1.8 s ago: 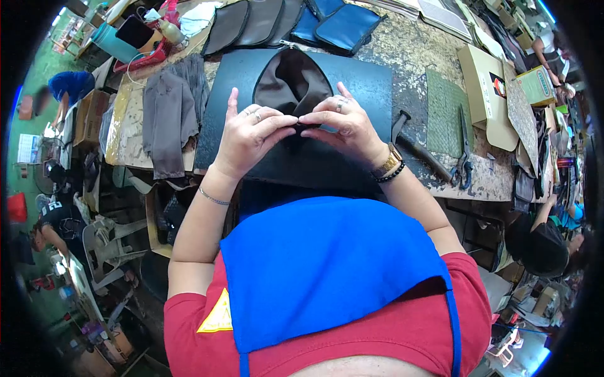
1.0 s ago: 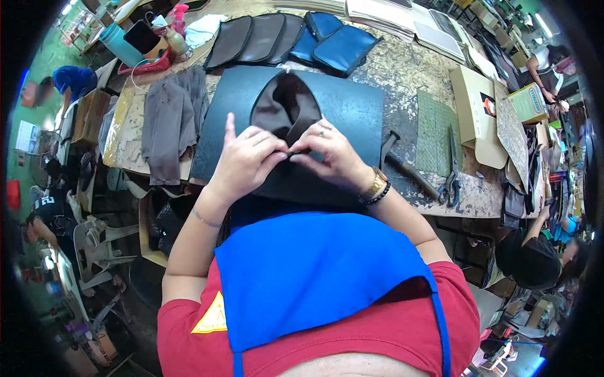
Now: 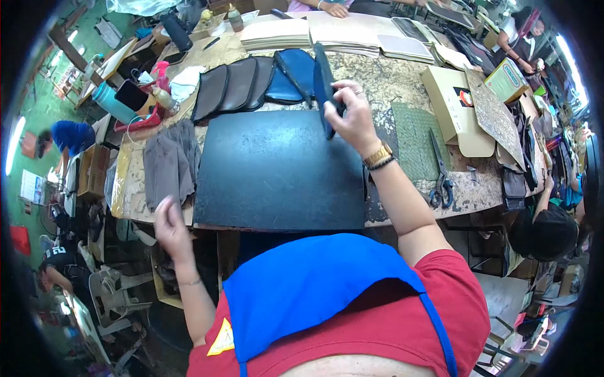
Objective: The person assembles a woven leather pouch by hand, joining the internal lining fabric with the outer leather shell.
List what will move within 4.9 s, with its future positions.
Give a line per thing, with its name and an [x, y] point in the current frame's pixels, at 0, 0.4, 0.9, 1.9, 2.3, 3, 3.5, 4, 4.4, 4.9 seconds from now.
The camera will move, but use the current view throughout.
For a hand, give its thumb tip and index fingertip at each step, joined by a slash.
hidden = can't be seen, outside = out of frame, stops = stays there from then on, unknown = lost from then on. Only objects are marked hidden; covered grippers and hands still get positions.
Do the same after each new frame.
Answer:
black woven leather pouch shell with blue inside: [325, 90] [281, 146] [258, 139] [266, 147] [264, 137] [281, 130] [286, 166] [290, 178] [286, 191] [289, 194]
left hand: [173, 205]/[171, 199] [291, 175]/[288, 156] [279, 214]/[278, 167] [245, 166]/[242, 138] [232, 167]/[228, 141] [277, 156]/[275, 137] [290, 165]/[275, 159] [275, 168]/[280, 161] [260, 191]/[283, 175] [271, 191]/[279, 174]
right hand: [328, 104]/[337, 101] [287, 189]/[296, 157] [286, 190]/[270, 150] [298, 156]/[294, 120] [304, 140]/[295, 123] [308, 126]/[297, 103] [293, 138]/[288, 135] [286, 143]/[281, 144] [277, 157]/[270, 162] [279, 159]/[269, 163]

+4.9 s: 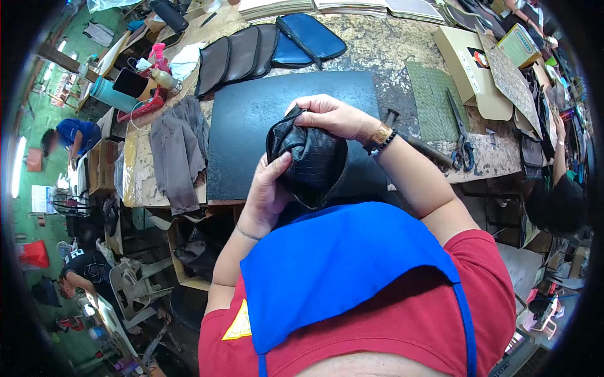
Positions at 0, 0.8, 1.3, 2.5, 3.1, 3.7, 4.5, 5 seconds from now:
black woven leather pouch shell with blue inside: [308, 158] [295, 143] [303, 165] [297, 142] [283, 149] [291, 138] [297, 138] [302, 148]
left hand: [287, 156]/[295, 138] [273, 134]/[280, 128] [271, 153]/[300, 140] [246, 151]/[281, 123] [261, 118]/[270, 111] [267, 121]/[267, 116] [283, 135]/[280, 120] [276, 143]/[285, 124]
right hand: [293, 121]/[283, 126] [283, 112]/[282, 114] [278, 131]/[275, 137] [301, 103]/[288, 105] [321, 152]/[280, 109] [290, 125]/[282, 107] [294, 123]/[293, 120] [293, 116]/[291, 118]

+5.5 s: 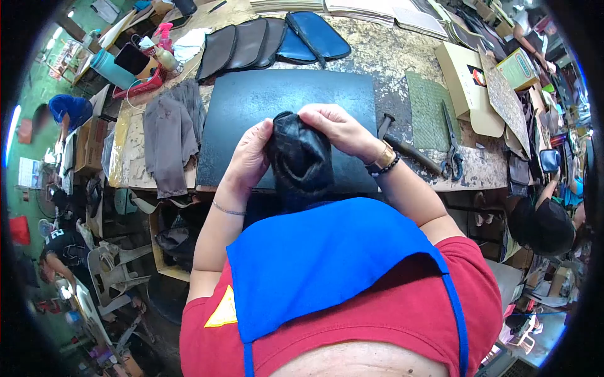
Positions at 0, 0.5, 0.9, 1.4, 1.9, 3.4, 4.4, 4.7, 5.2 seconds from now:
black woven leather pouch shell with blue inside: [300, 154] [305, 124] [310, 128] [309, 129] [293, 99] [337, 132] [334, 133] [336, 142] [335, 146]
left hand: [267, 118]/[288, 123] [305, 155]/[289, 116] [291, 146]/[290, 130] [264, 139]/[289, 116] [286, 131]/[256, 99] [308, 148]/[300, 131] [337, 145]/[302, 100] [337, 147]/[324, 106] [341, 157]/[321, 106]
right hand: [302, 113]/[291, 127] [308, 107]/[302, 105] [319, 108]/[305, 106] [366, 95]/[312, 109] [283, 124]/[283, 91] [299, 162]/[288, 129] [301, 161]/[288, 127] [301, 171]/[284, 142] [305, 175]/[284, 141]

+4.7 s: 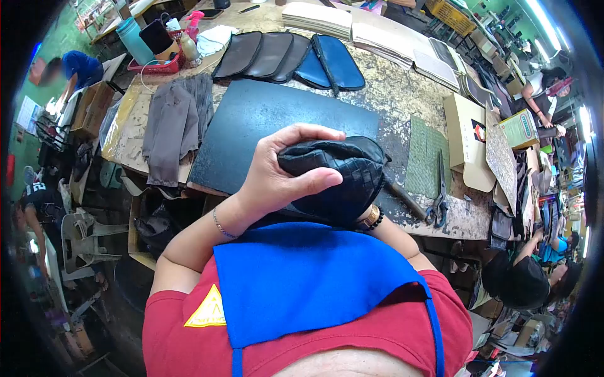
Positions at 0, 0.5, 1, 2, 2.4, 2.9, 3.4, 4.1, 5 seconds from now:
black woven leather pouch shell with blue inside: [338, 175] [336, 179] [333, 182] [312, 121] [315, 137] [303, 133] [289, 161] [282, 145] [276, 106]
left hand: [340, 181]/[336, 140] [341, 191]/[333, 139] [333, 181]/[325, 140] [262, 87]/[299, 87] [305, 147]/[307, 109] [271, 148]/[300, 83] [257, 87]/[293, 106] [276, 117]/[276, 106] [272, 99]/[269, 88]
right hand: [298, 194]/[288, 163] [301, 199]/[289, 163] [298, 199]/[291, 163] [322, 132]/[314, 114] [335, 122]/[307, 105] [327, 131]/[297, 119] [301, 132]/[305, 113] [286, 117]/[287, 104] [281, 107]/[282, 78]

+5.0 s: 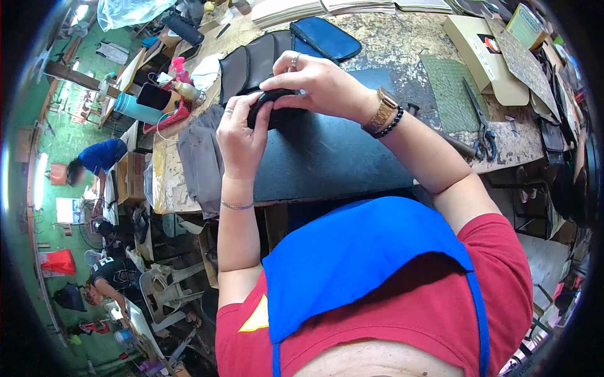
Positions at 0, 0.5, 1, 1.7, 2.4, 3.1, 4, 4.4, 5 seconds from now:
black woven leather pouch shell with blue inside: [278, 107] [278, 108] [292, 108] [306, 122] [313, 132] [313, 132] [313, 132] [313, 132] [319, 124]
gray-brown fabric lining: [199, 165] [199, 165] [199, 165] [199, 165] [199, 165] [205, 166] [336, 92] [366, 86] [339, 44]
left hand: [269, 103]/[260, 95] [275, 111]/[263, 93] [278, 115]/[271, 100] [253, 120]/[255, 109] [214, 168]/[208, 169] [172, 177]/[177, 161] [311, 89]/[312, 90] [369, 67]/[356, 67] [282, 104]/[280, 83]
right hand: [279, 107]/[264, 82] [284, 94]/[280, 93] [285, 107]/[281, 110] [338, 108]/[335, 102] [313, 103]/[306, 98] [204, 171]/[202, 170] [365, 86]/[369, 83] [396, 94]/[376, 89] [357, 36]/[346, 25]

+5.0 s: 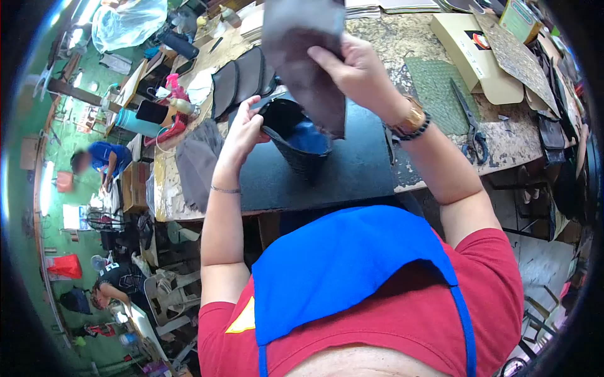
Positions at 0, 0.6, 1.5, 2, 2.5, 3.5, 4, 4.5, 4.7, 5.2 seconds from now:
black woven leather pouch shell with blue inside: [297, 137] [288, 155] [285, 157] [292, 149] [290, 161] [291, 158] [294, 157] [296, 157] [296, 156] [288, 116]
gray-brown fabric lining: [307, 58] [291, 156] [289, 157] [296, 152] [295, 161] [297, 154] [302, 155] [303, 155] [304, 154] [293, 103]
left hand: [259, 120]/[259, 99] [259, 143]/[262, 137] [268, 153]/[264, 150] [263, 153]/[258, 149] [258, 163]/[260, 159] [266, 143]/[269, 143] [267, 138]/[264, 144] [269, 138]/[260, 144] [271, 138]/[256, 135] [252, 138]/[244, 124]
right hand: [311, 52]/[303, 41] [282, 151]/[290, 151] [279, 140]/[276, 130] [286, 138]/[288, 130] [281, 144]/[287, 140] [280, 131]/[283, 128] [279, 130]/[286, 127] [278, 130]/[280, 120] [278, 133]/[272, 122] [306, 104]/[306, 99]

